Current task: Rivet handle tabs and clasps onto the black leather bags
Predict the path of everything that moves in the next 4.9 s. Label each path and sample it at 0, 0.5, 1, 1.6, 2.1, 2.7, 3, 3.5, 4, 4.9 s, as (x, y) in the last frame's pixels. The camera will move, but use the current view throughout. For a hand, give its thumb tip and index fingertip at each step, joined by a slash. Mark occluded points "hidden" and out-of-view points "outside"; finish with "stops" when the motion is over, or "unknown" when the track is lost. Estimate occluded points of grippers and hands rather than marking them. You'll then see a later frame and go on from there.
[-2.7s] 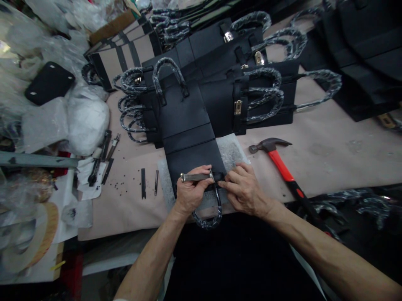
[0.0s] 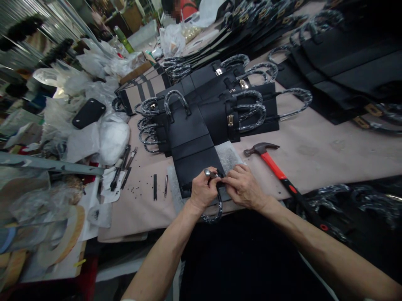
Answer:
red and black claw hammer: (276, 171) (275, 174) (316, 140) (279, 167) (271, 164) stops
silver two-prong punch: (211, 175) (213, 171) (215, 169) (217, 171) (214, 171) (188, 161) (153, 175) (141, 185) (140, 189) (140, 189)
left hand: (216, 177)/(218, 174) (217, 177)/(219, 174) (217, 178)/(220, 175) (218, 178)/(220, 177) (217, 178)/(219, 175) (200, 162)/(200, 164) (164, 175)/(165, 177) (144, 190)/(143, 193) (192, 188)/(191, 187) (180, 195)/(191, 193)
right hand: (228, 183)/(223, 183) (275, 180)/(280, 180) (285, 170)/(286, 177) (269, 181)/(290, 188) (267, 167)/(270, 167) (221, 182)/(218, 176) (222, 183)/(219, 175) (220, 183)/(216, 176) (223, 181)/(217, 172) (218, 182)/(214, 186)

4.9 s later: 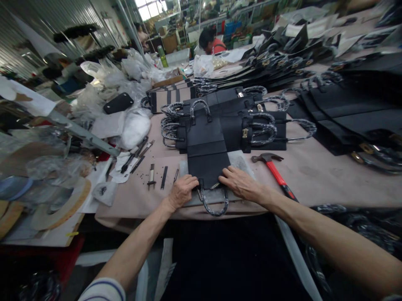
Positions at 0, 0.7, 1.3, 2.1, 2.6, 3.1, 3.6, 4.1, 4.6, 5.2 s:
flat dark forked punch: (164, 177) (164, 177) (164, 177) (166, 175) (186, 168) (197, 175) (197, 176) (199, 177) stops
left hand: (190, 185)/(200, 186) (193, 187)/(201, 185) (193, 188)/(198, 182) (167, 180)/(163, 180) (188, 170)/(187, 166) (202, 177)/(201, 173) (202, 177)/(200, 174) (205, 179)/(203, 176) (204, 179)/(204, 176) (206, 178)/(207, 175)
right hand: (228, 181)/(223, 184) (228, 185)/(221, 185) (223, 184)/(218, 177) stops

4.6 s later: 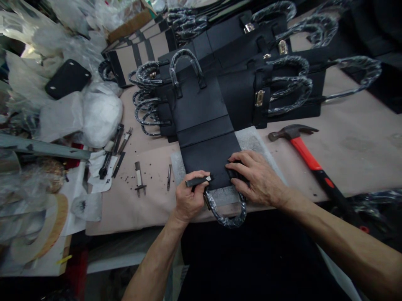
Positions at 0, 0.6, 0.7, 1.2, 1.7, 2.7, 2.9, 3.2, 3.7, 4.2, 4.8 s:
flat dark forked punch: (199, 181) (202, 180) (204, 179) (201, 179) (186, 176) (186, 177) (187, 175) (186, 173) (188, 173) (198, 178) (199, 175)
left hand: (205, 181)/(205, 178) (207, 179)/(209, 176) (209, 180)/(211, 177) (208, 180)/(209, 177) (194, 177)/(188, 172) (195, 174)/(186, 171) (196, 172)/(184, 167) (194, 171)/(185, 168) (198, 174)/(191, 168) (205, 179)/(202, 175) (206, 177)/(205, 173)

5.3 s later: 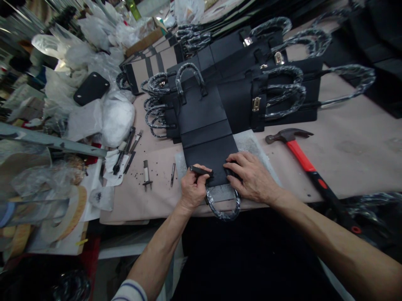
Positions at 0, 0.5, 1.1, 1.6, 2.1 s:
red and black claw hammer: (305, 162) (305, 162) (306, 166) (299, 158) (252, 191)
right hand: (229, 176)/(224, 167) (229, 176)/(223, 168) (307, 173)/(312, 171) (285, 169)/(286, 181) (271, 201)/(282, 209)

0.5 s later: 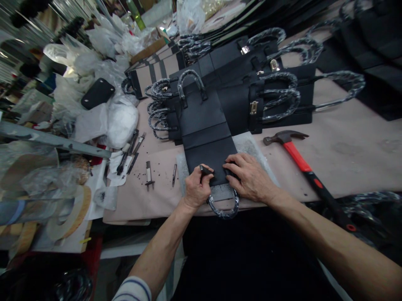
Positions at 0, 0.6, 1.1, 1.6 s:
red and black claw hammer: (301, 162) (302, 166) (289, 157) (244, 186)
right hand: (228, 176)/(223, 168) (303, 173)/(308, 171) (277, 167)/(280, 178) (262, 193)/(273, 201)

